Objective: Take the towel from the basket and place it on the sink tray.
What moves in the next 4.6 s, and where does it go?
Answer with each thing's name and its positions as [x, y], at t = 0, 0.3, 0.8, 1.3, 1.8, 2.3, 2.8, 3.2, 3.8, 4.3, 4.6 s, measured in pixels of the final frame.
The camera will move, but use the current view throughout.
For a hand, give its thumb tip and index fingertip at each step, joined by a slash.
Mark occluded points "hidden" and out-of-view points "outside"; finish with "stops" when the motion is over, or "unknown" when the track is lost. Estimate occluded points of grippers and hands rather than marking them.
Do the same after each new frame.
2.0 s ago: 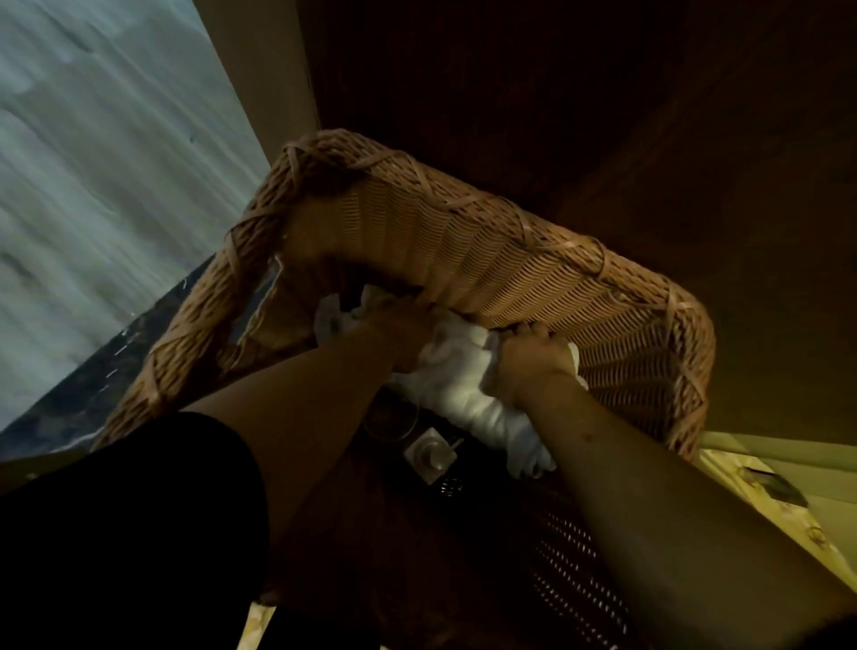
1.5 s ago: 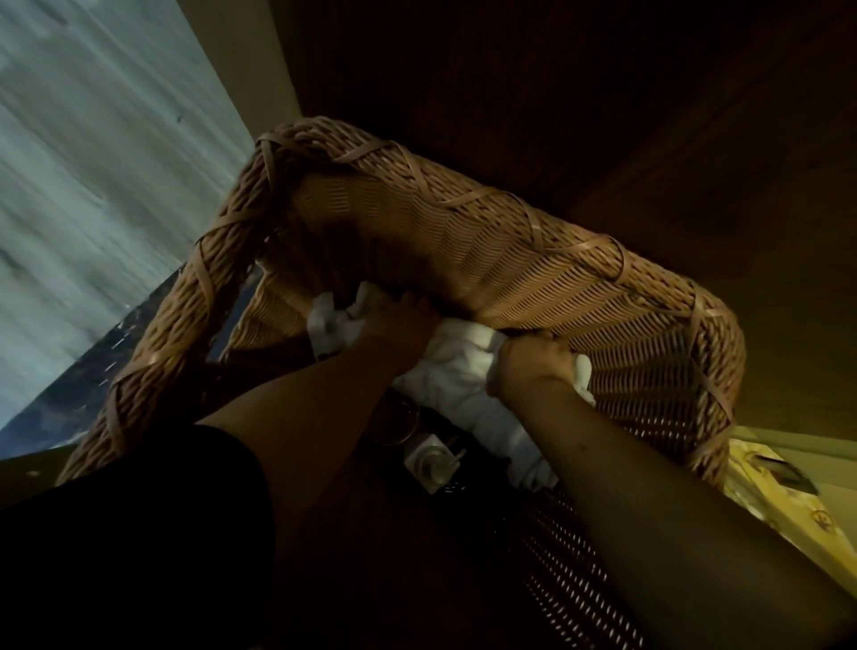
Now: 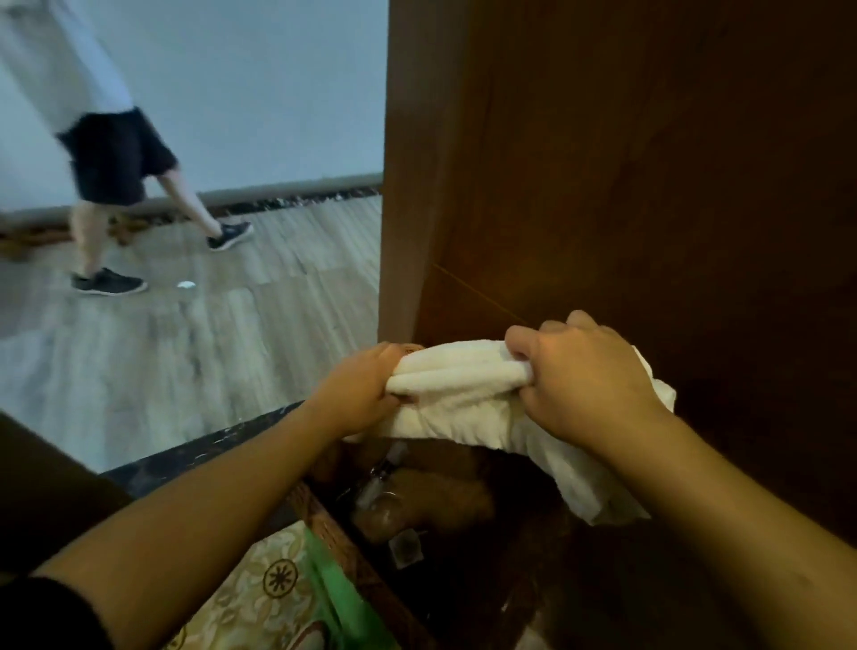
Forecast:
white towel: [475, 395] [402, 439] hidden hidden hidden hidden hidden hidden hidden hidden hidden
left hand: [416, 395]/[414, 360] [296, 406]/[291, 372] outside unknown
right hand: [519, 369]/[513, 357] [461, 379]/[467, 366] outside unknown

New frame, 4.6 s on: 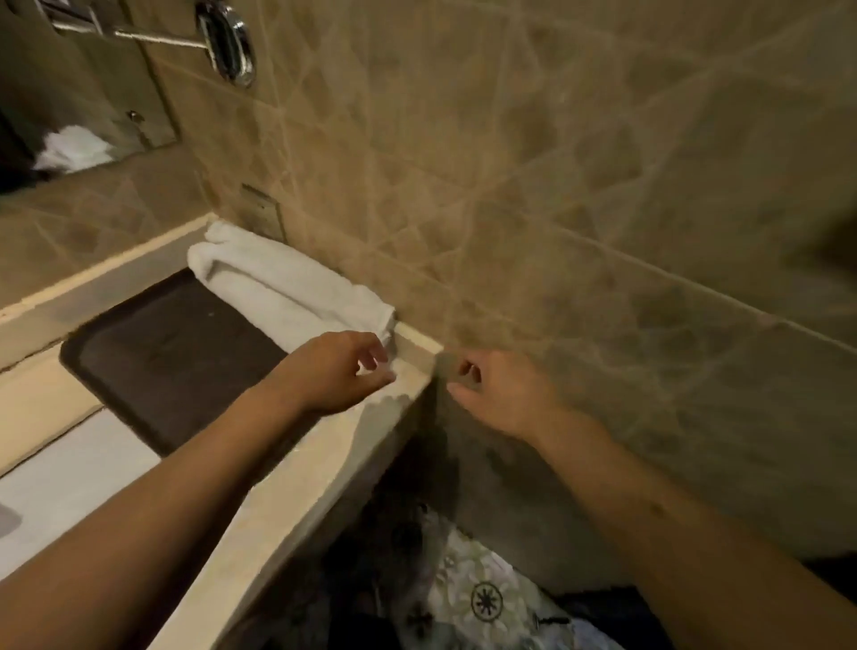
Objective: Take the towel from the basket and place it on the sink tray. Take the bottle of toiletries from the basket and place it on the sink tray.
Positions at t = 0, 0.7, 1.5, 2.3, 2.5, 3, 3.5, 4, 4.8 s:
left hand: [397, 372]/[385, 364] outside outside outside outside unknown
right hand: [448, 383]/[458, 377] outside unknown

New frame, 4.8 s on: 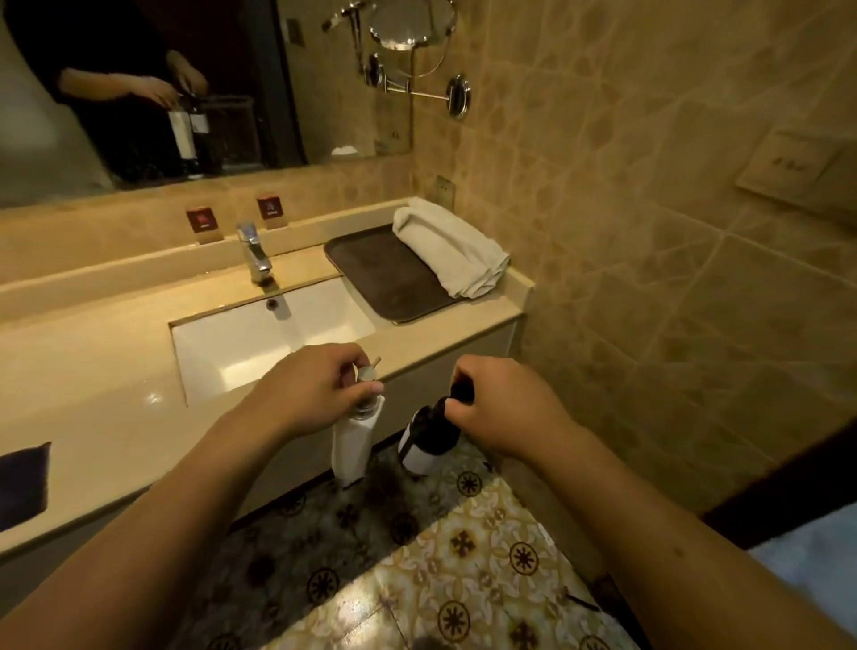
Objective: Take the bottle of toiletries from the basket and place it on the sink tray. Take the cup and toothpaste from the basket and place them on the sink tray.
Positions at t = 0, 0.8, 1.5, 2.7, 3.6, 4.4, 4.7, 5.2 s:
white pump bottle: [356, 432] [376, 260] [355, 216] stops
dark pump bottle with white label: [428, 437] [421, 275] [378, 241] [370, 245] stops
left hand: [383, 384]/[369, 380] [370, 219]/[361, 221] [355, 180]/[346, 183] [355, 195]/[346, 194] [723, 421]/[711, 406] outside outside outside
right hand: [444, 397]/[458, 394] [415, 242]/[421, 236] [372, 213]/[379, 209] [378, 214]/[383, 207] [765, 448]/[783, 455] unknown

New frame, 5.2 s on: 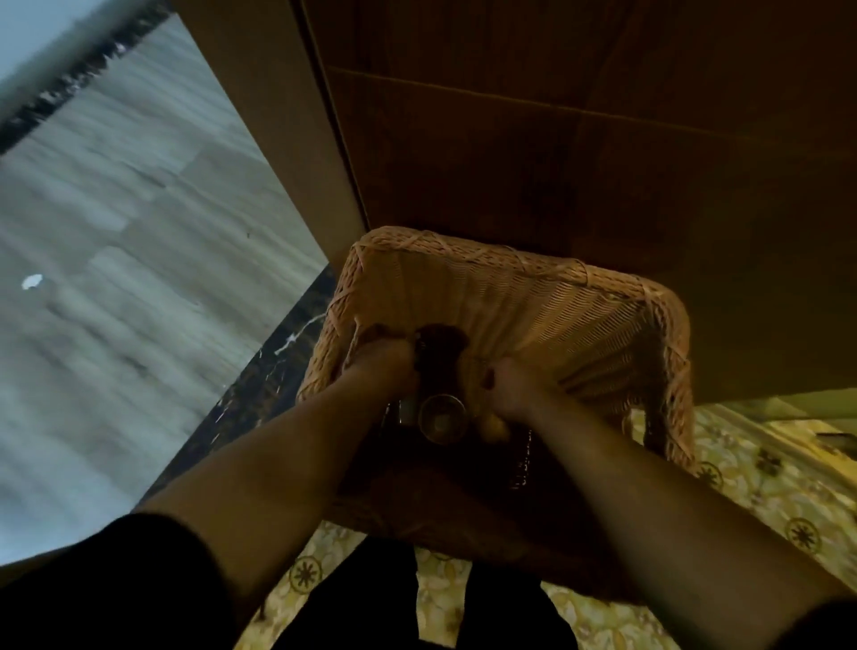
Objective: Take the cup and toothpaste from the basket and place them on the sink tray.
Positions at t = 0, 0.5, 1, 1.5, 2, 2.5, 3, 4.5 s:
clear plastic cup with toothpaste packet: [404, 407] [412, 375] [419, 396] [439, 364] [366, 432] outside hidden hidden
empty clear plastic cup: [443, 420] [443, 420] [468, 402] [502, 378] [503, 374] outside hidden hidden
left hand: [419, 373]/[411, 368] [418, 374]/[407, 365] [414, 379]/[402, 372] [428, 353]/[409, 353] [321, 425]/[304, 442] outside unknown
right hand: [477, 392]/[484, 391] [459, 405]/[465, 398] [480, 405]/[477, 402] [520, 360]/[521, 366] [513, 339]/[532, 355] outside unknown

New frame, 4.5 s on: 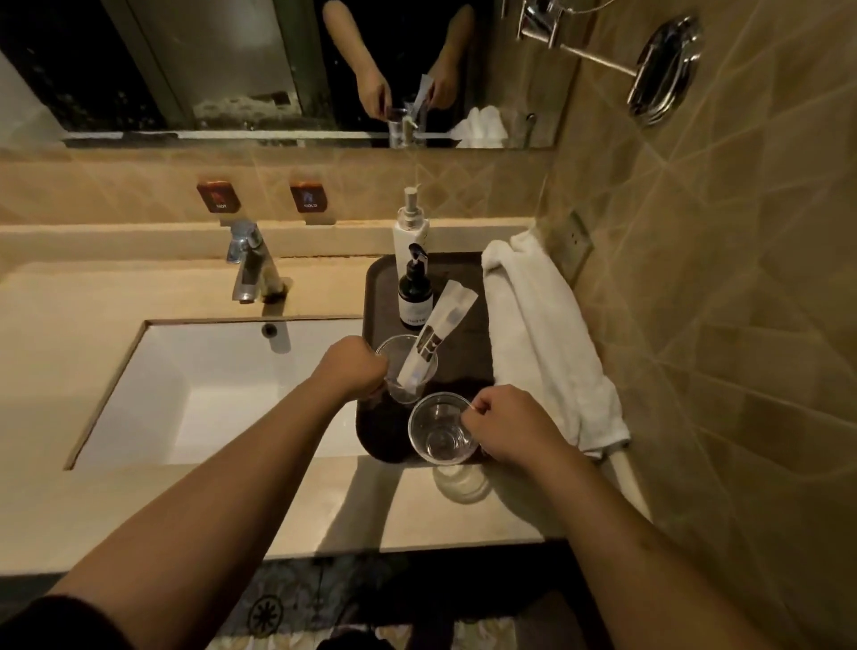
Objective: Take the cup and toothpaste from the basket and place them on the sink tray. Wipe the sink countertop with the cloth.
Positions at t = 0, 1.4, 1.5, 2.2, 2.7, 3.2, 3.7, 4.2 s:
clear plastic cup with toothpaste packet: [406, 369] [419, 344] [419, 344] [419, 344] [419, 344] hidden hidden hidden
empty clear plastic cup: [443, 429] [423, 406] [422, 406] [433, 398] [433, 398] hidden hidden hidden
left hand: [380, 357]/[376, 374] [385, 347]/[380, 358] [376, 351]/[369, 361] [137, 516]/[126, 508] outside outside outside outside
right hand: [466, 414]/[473, 426] [443, 385]/[448, 389] [443, 381]/[448, 383] [272, 414]/[287, 395] outside outside outside outside

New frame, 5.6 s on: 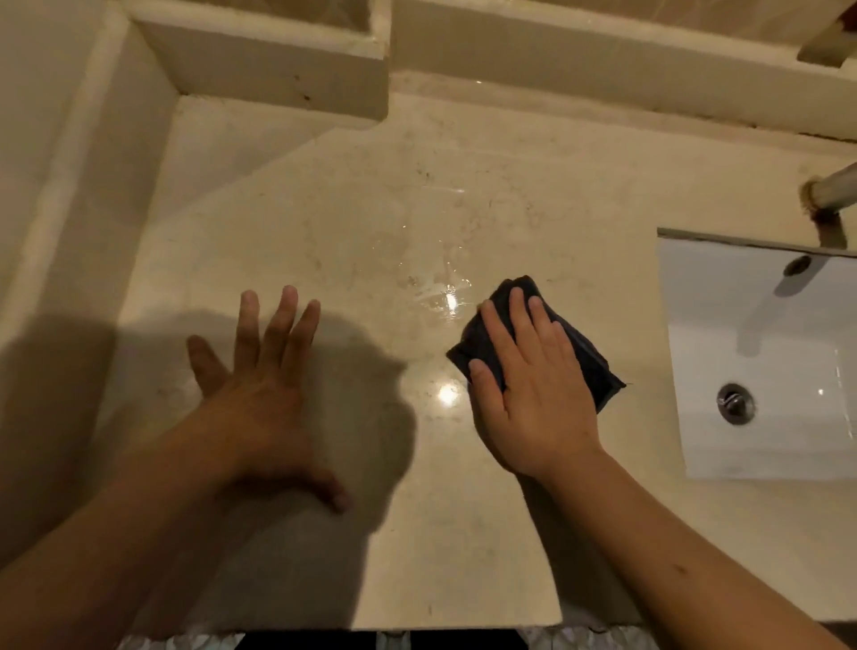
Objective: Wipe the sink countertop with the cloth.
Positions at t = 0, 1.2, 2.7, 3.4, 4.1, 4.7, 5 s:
dark folded cloth: [536, 355] [413, 266] [526, 283] [508, 320] [631, 413] [502, 327] [450, 372]
left hand: [355, 510]/[313, 300] [344, 469]/[283, 274] [350, 471]/[290, 274] [351, 469]/[286, 276] [359, 472]/[306, 290] [422, 556]/[343, 362] [430, 551]/[342, 360]
right hand: [480, 357]/[492, 303] [345, 283]/[347, 232] [469, 289]/[476, 241] [438, 316]/[462, 267] [588, 422]/[591, 367] [433, 328]/[452, 274] [390, 410]/[383, 346]

